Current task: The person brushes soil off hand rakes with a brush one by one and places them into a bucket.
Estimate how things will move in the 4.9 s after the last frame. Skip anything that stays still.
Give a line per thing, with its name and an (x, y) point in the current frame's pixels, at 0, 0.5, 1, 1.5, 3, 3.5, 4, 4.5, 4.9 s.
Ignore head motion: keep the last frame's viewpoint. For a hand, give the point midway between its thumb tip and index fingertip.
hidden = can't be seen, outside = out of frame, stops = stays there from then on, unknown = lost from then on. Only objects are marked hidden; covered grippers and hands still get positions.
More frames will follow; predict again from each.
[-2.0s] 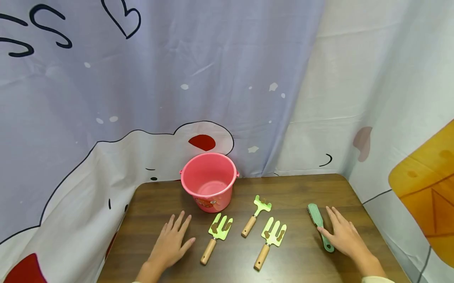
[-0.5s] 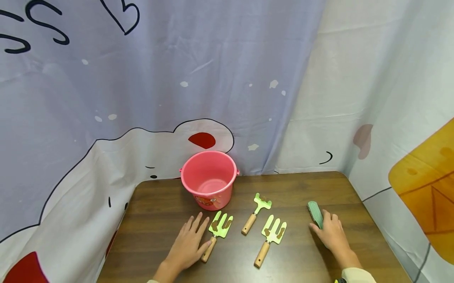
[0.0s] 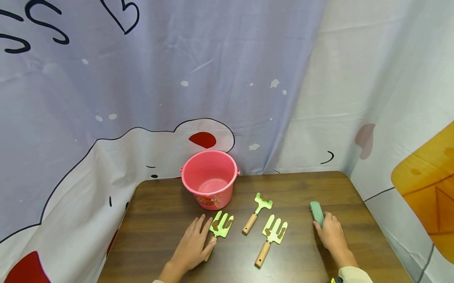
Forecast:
green hand fork with wooden handle: (219, 232) (219, 232) (219, 232) (219, 232) (220, 232) (216, 229) (220, 225) (223, 222) (227, 214)
mint green scrub brush: (320, 219) (320, 214) (316, 210) (308, 206) (301, 203) (302, 204) (301, 206) (299, 204) (297, 202)
left hand: (213, 228) (215, 227) (219, 225) (217, 223) (214, 235) (210, 228) (213, 225) (217, 222) (219, 214)
right hand: (318, 217) (320, 215) (317, 211) (311, 208) (303, 205) (304, 206) (303, 208) (302, 207) (300, 205)

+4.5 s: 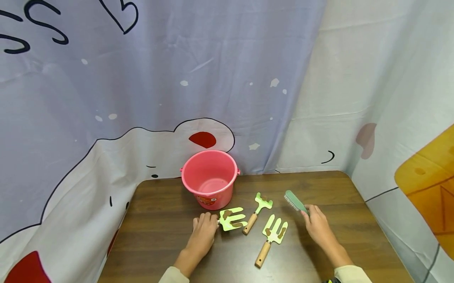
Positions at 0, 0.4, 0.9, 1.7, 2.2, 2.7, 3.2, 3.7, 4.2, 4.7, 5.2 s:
green hand fork with wooden handle: (223, 222) (227, 214) (234, 203) (242, 198) (243, 198) (244, 197) stops
mint green scrub brush: (299, 204) (297, 202) (294, 198) (275, 197) (264, 199) (257, 199) (259, 199) (262, 198) (263, 198) (265, 197) (268, 197)
left hand: (217, 221) (219, 213) (224, 203) (232, 199) (233, 198) (236, 195) stops
right hand: (302, 207) (300, 205) (296, 201) (278, 200) (267, 201) (261, 202) (263, 202) (265, 201) (267, 200) (269, 201) (271, 200)

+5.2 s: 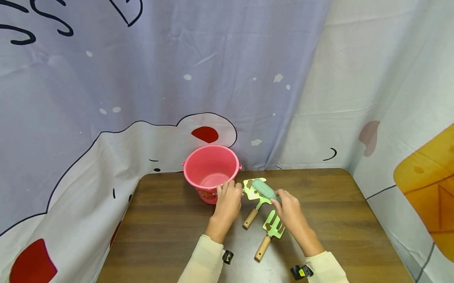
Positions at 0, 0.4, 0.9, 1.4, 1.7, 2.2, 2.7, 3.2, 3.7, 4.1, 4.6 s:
mint green scrub brush: (269, 193) (277, 191) (273, 191) (260, 194) (262, 194) (266, 193) (269, 192) (277, 191) (283, 190) (277, 190) (267, 194)
right hand: (272, 196) (279, 195) (276, 194) (264, 197) (266, 196) (270, 196) (273, 196) (281, 195) (286, 193) (281, 194) (271, 197)

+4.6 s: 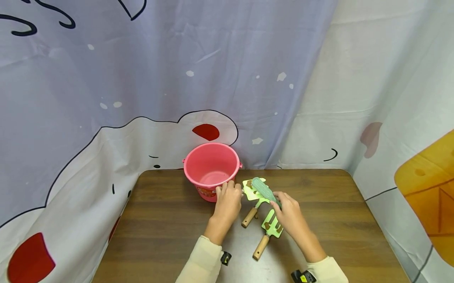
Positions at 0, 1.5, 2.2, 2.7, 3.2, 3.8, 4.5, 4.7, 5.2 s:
mint green scrub brush: (267, 193) (270, 191) (280, 189) (275, 189) (263, 192) (267, 192) (274, 193) (275, 192) (285, 190)
right hand: (271, 196) (275, 196) (283, 193) (278, 194) (267, 196) (272, 197) (278, 198) (280, 198) (288, 195)

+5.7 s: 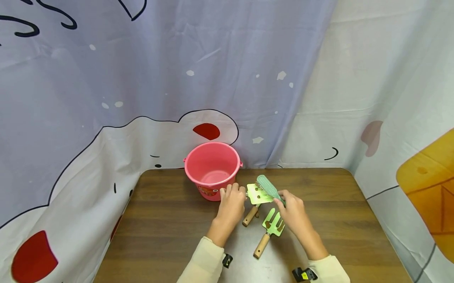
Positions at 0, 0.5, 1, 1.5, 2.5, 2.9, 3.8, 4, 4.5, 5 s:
mint green scrub brush: (271, 190) (264, 193) (273, 190) (285, 191) (263, 192) (260, 193) (270, 191) (271, 191) (274, 191) (282, 190)
right hand: (275, 195) (267, 198) (277, 197) (288, 197) (267, 198) (265, 200) (274, 198) (276, 198) (278, 197) (285, 197)

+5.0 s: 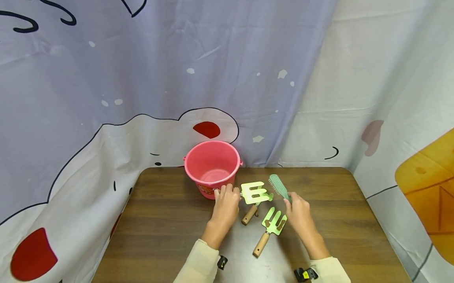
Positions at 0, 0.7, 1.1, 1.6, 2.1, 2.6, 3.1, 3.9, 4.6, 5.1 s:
mint green scrub brush: (282, 189) (269, 192) (267, 192) (273, 192) (282, 194) (268, 194) (268, 194) (277, 195) (286, 194) (287, 193)
right hand: (285, 196) (273, 199) (271, 200) (277, 199) (285, 199) (273, 201) (273, 202) (281, 202) (290, 202) (290, 201)

